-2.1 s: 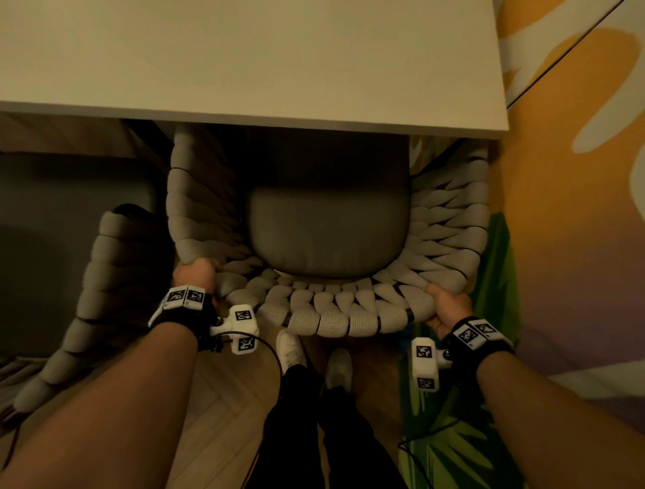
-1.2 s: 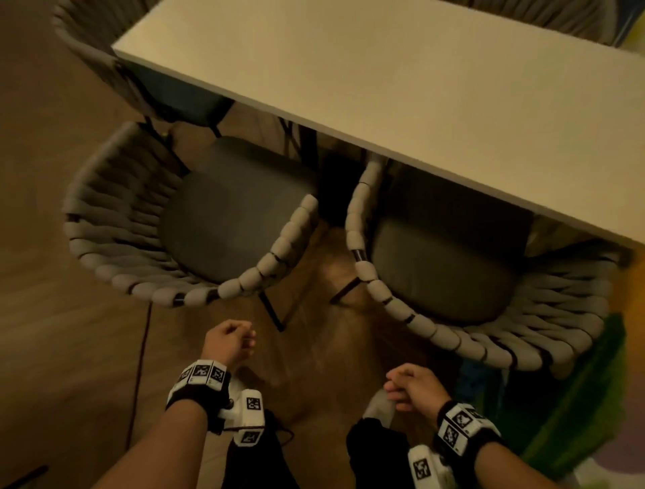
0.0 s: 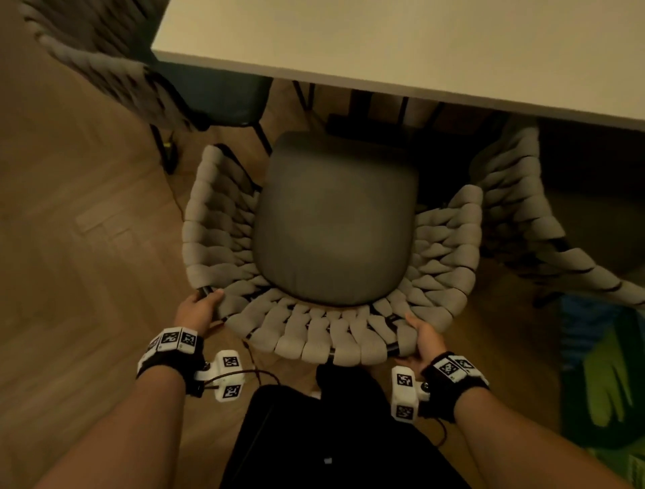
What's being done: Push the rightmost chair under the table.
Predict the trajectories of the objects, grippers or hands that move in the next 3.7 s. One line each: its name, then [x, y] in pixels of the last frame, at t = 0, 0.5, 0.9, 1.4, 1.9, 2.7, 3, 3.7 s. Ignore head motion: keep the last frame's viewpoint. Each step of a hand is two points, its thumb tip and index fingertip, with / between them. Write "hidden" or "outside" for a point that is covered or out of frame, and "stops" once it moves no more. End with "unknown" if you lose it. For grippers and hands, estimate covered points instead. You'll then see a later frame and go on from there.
woven chair with gray seat: [574, 207] [574, 207] [574, 207] [574, 207] [574, 207] [623, 223] [625, 223] [641, 211]
woven chair with gray seat: [333, 247] [327, 248] [327, 247] [354, 209] [361, 180] [379, 172] [392, 172] [397, 161]
left hand: [223, 290]/[219, 290] [226, 291]/[223, 290] [225, 293]/[223, 285] [257, 242]/[256, 238] [273, 201]/[268, 203] [469, 246]/[465, 205] [464, 234]/[478, 203] [403, 235]/[403, 233]
right hand: [401, 313]/[391, 316] [403, 310]/[399, 308] [408, 316]/[418, 309] [437, 271]/[444, 265] [444, 225]/[453, 229] [541, 217]/[557, 212] [536, 237]/[552, 230] [522, 228]/[528, 205]

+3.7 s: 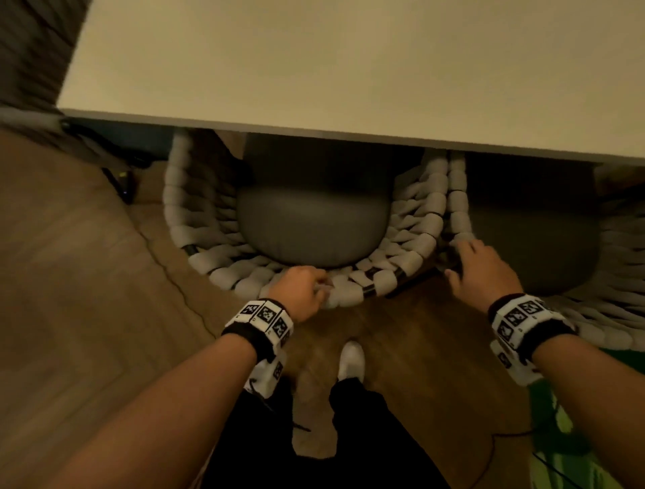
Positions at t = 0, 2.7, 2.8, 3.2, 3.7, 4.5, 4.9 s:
woven chair with gray seat: [307, 220] hidden hidden outside stops
woven chair with green seat: [66, 126] [66, 126] [66, 126] [66, 126] [104, 80] [129, 74] [134, 83]

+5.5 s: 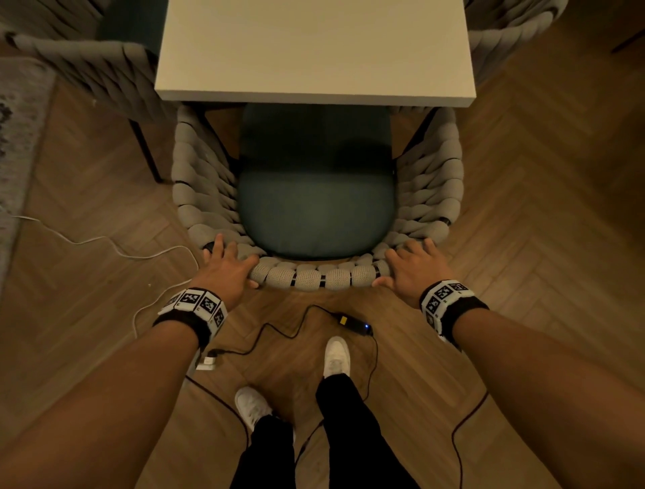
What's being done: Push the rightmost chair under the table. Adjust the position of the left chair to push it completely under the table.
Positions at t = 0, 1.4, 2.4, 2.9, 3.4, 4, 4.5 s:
woven chair with green seat: [317, 200] [349, 178] stops
woven chair with green seat: [106, 55] [106, 55] [106, 55] [106, 55] [106, 55] [127, 16] [142, 36]

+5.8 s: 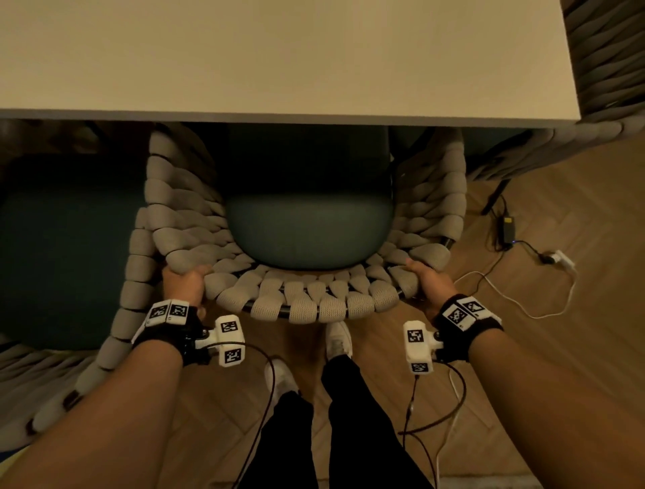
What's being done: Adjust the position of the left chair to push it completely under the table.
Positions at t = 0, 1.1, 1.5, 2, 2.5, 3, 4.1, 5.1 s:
woven chair with green seat: [308, 224] [316, 210] stops
woven chair with green seat: [66, 282] [66, 282] [66, 282] [47, 292] [65, 286] [60, 287] [71, 217] [63, 219]
left hand: [213, 262]/[191, 257] [121, 411]/[125, 412] outside outside outside outside outside outside
right hand: [402, 261]/[405, 264] [369, 340]/[366, 344] [153, 403]/[162, 401] [60, 386]/[82, 386] [59, 380]/[80, 371] [47, 377]/[72, 360] [56, 261]/[80, 262] outside/[8, 284]

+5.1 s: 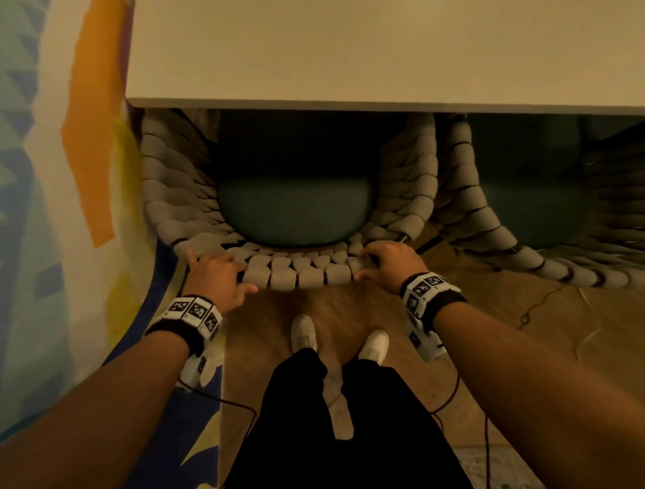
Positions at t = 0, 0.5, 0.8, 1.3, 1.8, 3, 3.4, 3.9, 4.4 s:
woven chair with green seat: [544, 207] [538, 201] [532, 205] [520, 204] [522, 207] [514, 205] stops
woven chair with green seat: [294, 204] [272, 198] [272, 198] [272, 198] [272, 198] [272, 198] hidden hidden hidden
left hand: [256, 287]/[246, 265] [453, 246]/[452, 213] [518, 258]/[496, 227] [492, 245]/[472, 216] [506, 261]/[490, 235] [555, 227]/[531, 210] outside outside outside
right hand: [354, 275]/[359, 256] [557, 274]/[557, 256] [625, 290]/[633, 269] [589, 286]/[599, 276] [643, 291]/outside outside outside outside outside

